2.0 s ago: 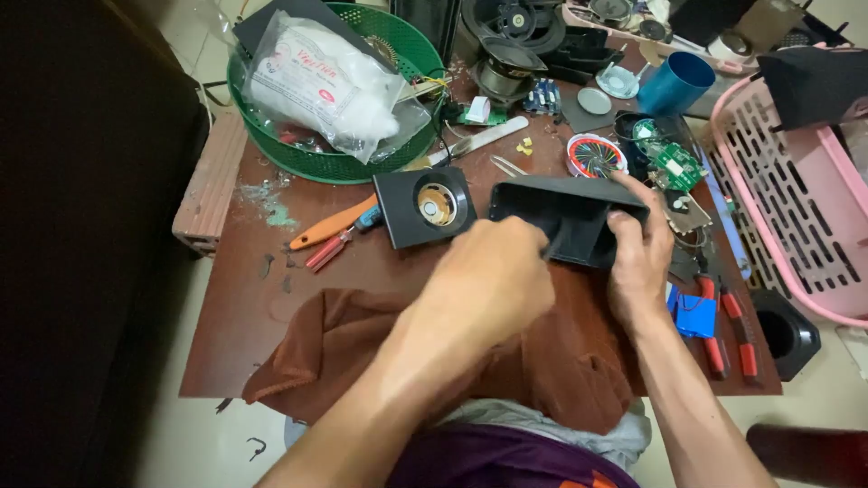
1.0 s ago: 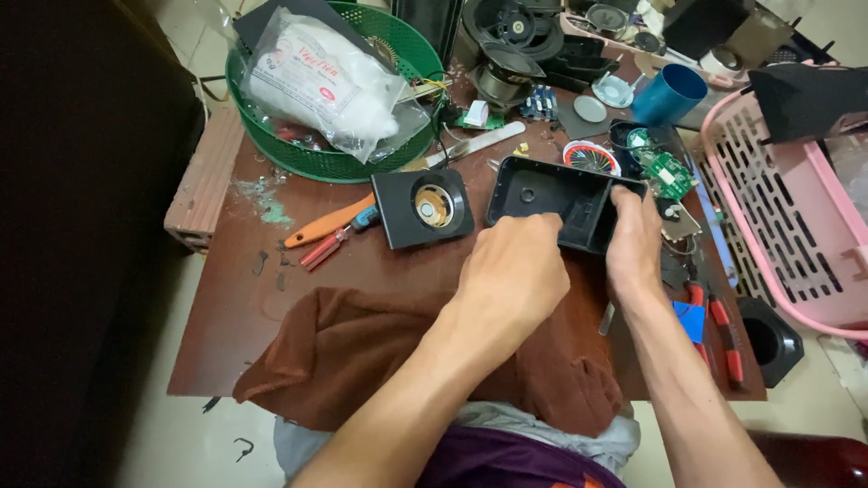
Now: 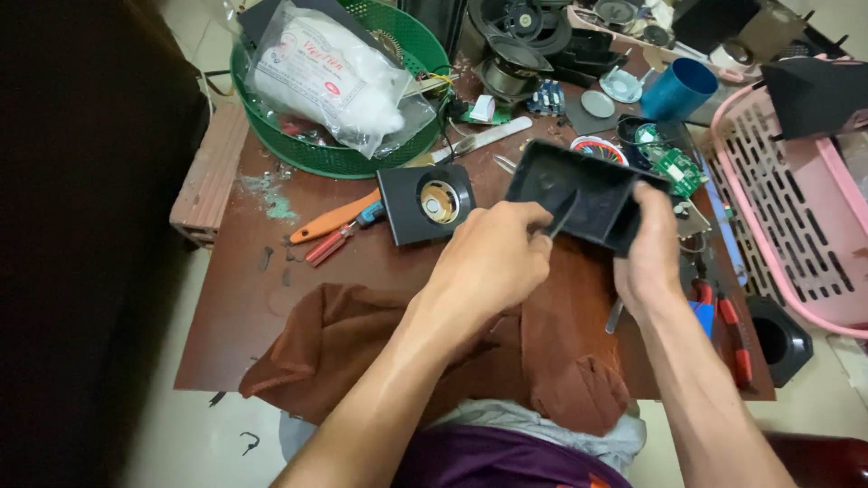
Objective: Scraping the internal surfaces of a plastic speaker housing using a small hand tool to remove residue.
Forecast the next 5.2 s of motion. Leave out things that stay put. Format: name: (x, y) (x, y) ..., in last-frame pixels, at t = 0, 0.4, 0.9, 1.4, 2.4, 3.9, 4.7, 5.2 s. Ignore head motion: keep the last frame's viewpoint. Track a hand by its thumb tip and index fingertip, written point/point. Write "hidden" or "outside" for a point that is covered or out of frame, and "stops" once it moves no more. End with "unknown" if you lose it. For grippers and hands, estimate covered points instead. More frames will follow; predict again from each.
black plastic speaker housing: (583, 197) (601, 175) (629, 173) (556, 214) (555, 190) stops
small knife with wooden handle: (553, 225) (513, 223) (504, 202) (506, 207) (509, 216) stops
metal tweezers with cotton tip: (614, 314) (614, 314) hidden hidden (636, 277) (586, 265) (548, 243) (531, 238)
left hand: (539, 241)/(551, 225) (508, 243)/(512, 222) (503, 259)/(512, 217) (549, 239)/(465, 190) (542, 248)/(510, 199) (546, 278)/(546, 275) (509, 243)/(511, 243) (524, 233)/(524, 230)
right hand: (632, 188)/(620, 178) (654, 187)/(633, 184) (670, 201)/(631, 187) (616, 226)/(602, 220) (651, 260)/(646, 246) (635, 240)/(622, 223) (607, 246)/(598, 228) (587, 253)/(595, 227)

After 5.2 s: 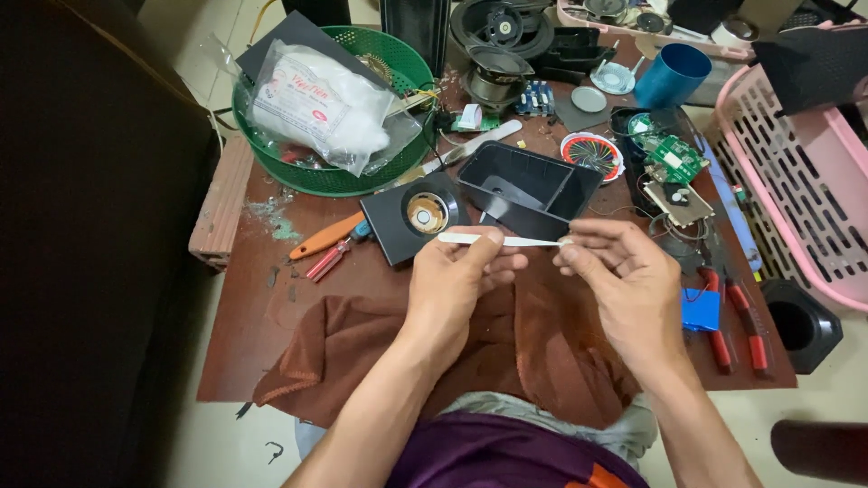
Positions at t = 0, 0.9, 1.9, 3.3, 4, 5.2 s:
black plastic speaker housing: (529, 190) (541, 203) (545, 208) (552, 202) (557, 198) (563, 191)
metal tweezers with cotton tip: (502, 240) (497, 217) (486, 203) (546, 212) (558, 209) (551, 196)
left hand: (502, 236)/(506, 232) (499, 226)/(499, 224) (495, 206)/(494, 202) (548, 214)/(546, 212) (553, 219)/(551, 213) (547, 204)/(545, 199)
right hand: (567, 250)/(573, 224) (562, 253)/(604, 183) (561, 255)/(601, 183) (558, 246)/(612, 170) (556, 244)/(616, 172) (552, 242)/(621, 170)

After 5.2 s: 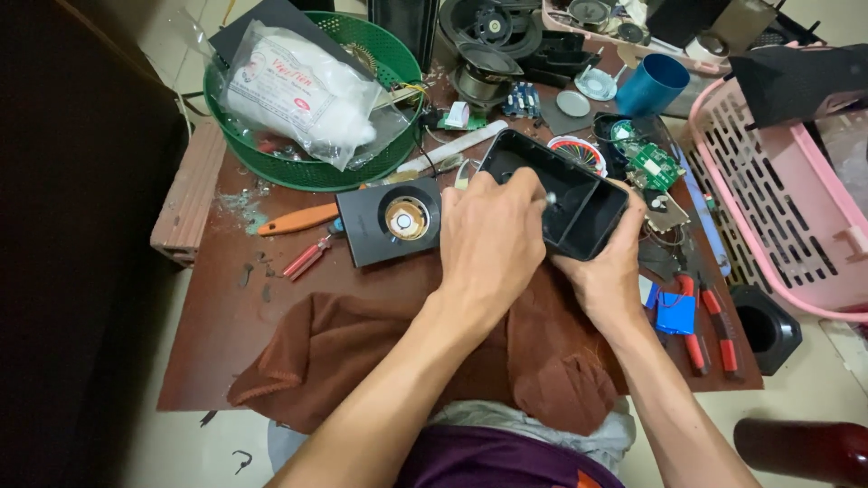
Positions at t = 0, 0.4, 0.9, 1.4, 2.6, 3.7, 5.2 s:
black plastic speaker housing: (553, 194) (551, 194) (549, 193) (546, 191) (548, 188) (545, 188) (533, 187)
metal tweezers with cotton tip: (542, 198) (545, 198) (551, 203) (555, 204) (560, 183) (559, 192) (534, 189)
left hand: (539, 206)/(536, 201) (539, 201)/(535, 198) (548, 214)/(546, 208) (560, 213)/(557, 205) (565, 188)/(564, 181) (566, 193)/(566, 190) (535, 200)/(532, 193)
right hand: (541, 245)/(610, 175) (539, 247)/(606, 175) (538, 248)/(605, 176) (539, 249)/(605, 179) (537, 247)/(608, 179) (537, 240)/(608, 177) (538, 250)/(589, 172)

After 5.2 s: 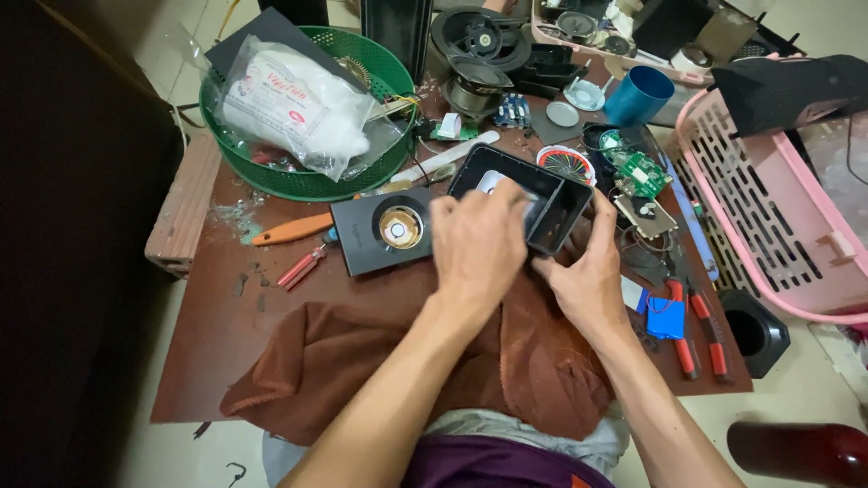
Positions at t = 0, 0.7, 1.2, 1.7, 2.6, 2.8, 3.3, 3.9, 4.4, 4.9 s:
metal tweezers with cotton tip: (523, 198) (486, 178) (529, 202) hidden hidden hidden (528, 202) (527, 203) stops
left hand: (525, 209)/(521, 202) (486, 189)/(482, 179) (529, 218)/(524, 216) (486, 200)/(480, 196) (534, 202)/(524, 203) (530, 217)/(525, 215) (532, 205)/(525, 196) (541, 200)/(526, 204) (530, 208)/(521, 210) (535, 217)/(529, 220)
right hand: (529, 257)/(577, 181) (534, 257)/(577, 186) (529, 259)/(577, 183) (533, 258)/(581, 187) (519, 245)/(591, 181) (521, 245)/(595, 183) (517, 239)/(593, 183) stops

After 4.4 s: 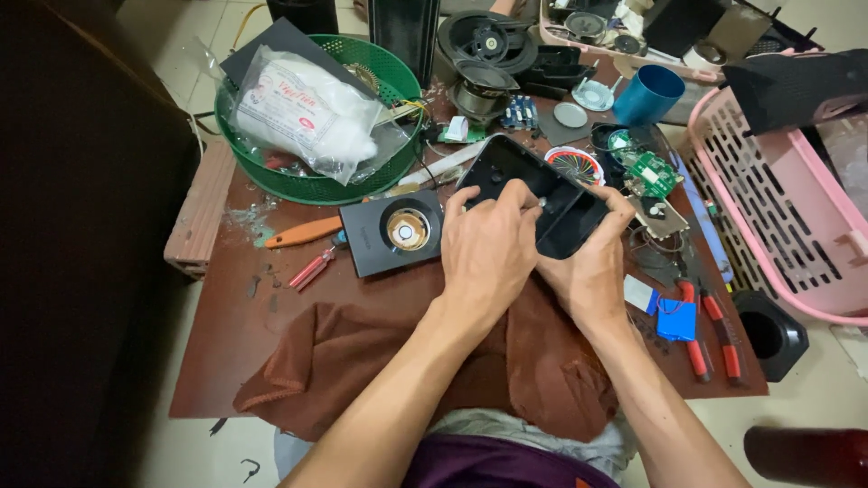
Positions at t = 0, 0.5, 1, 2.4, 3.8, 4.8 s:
black plastic speaker housing: (534, 194) (538, 192) (540, 192) (542, 190) (552, 183) (537, 183)
metal tweezers with cotton tip: (532, 206) (538, 209) (544, 212) hidden (541, 216) (515, 213)
left hand: (536, 210)/(527, 212) (541, 218)/(535, 221) (542, 216)/(535, 217) (542, 219)/(538, 227) (543, 244)/(546, 244) (519, 211)/(519, 207)
right hand: (524, 236)/(598, 187) (525, 236)/(601, 189) (528, 233)/(603, 189) (528, 237)/(608, 191) (542, 239)/(607, 195) (557, 227)/(578, 200)

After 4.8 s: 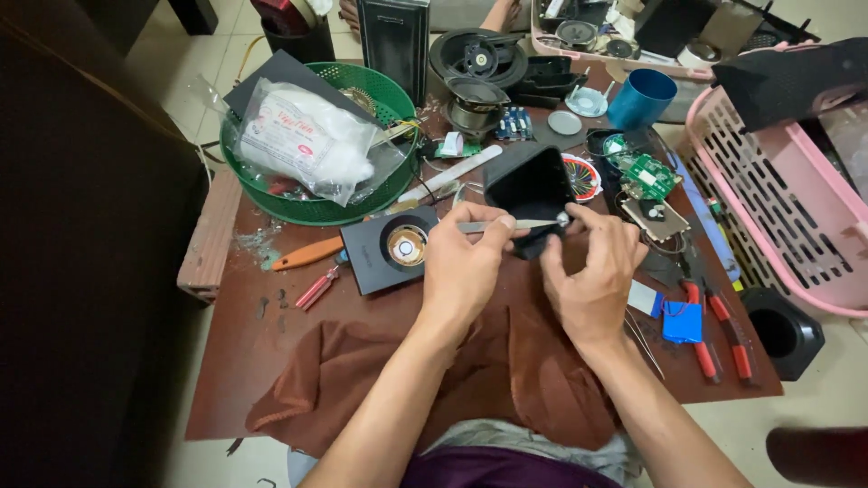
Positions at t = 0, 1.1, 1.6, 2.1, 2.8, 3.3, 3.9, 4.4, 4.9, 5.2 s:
black plastic speaker housing: (529, 194) (563, 189) (563, 189) (558, 190) (529, 203) (533, 202) (530, 204) (526, 204) (521, 207) (527, 198)
metal tweezers with cotton tip: (507, 225) (508, 228) (499, 228) (488, 224) (507, 233) (519, 232) (519, 249) (517, 252) hidden hidden
left hand: (511, 223)/(511, 219) (511, 228)/(503, 220) (508, 226)/(502, 223) (493, 220)/(491, 217) (522, 233)/(517, 226) (531, 231)/(529, 225) (528, 247)/(527, 245) (525, 261)/(522, 256) (532, 266)/(529, 256) (536, 242)/(532, 236)
right hand: (552, 236)/(569, 209) (568, 227)/(566, 227) (549, 230)/(593, 208) (527, 261)/(599, 206) (521, 261)/(585, 204) (524, 262)/(586, 207) (530, 253)/(583, 206) (534, 261)/(585, 201) (528, 254)/(579, 200) (534, 251)/(586, 203)

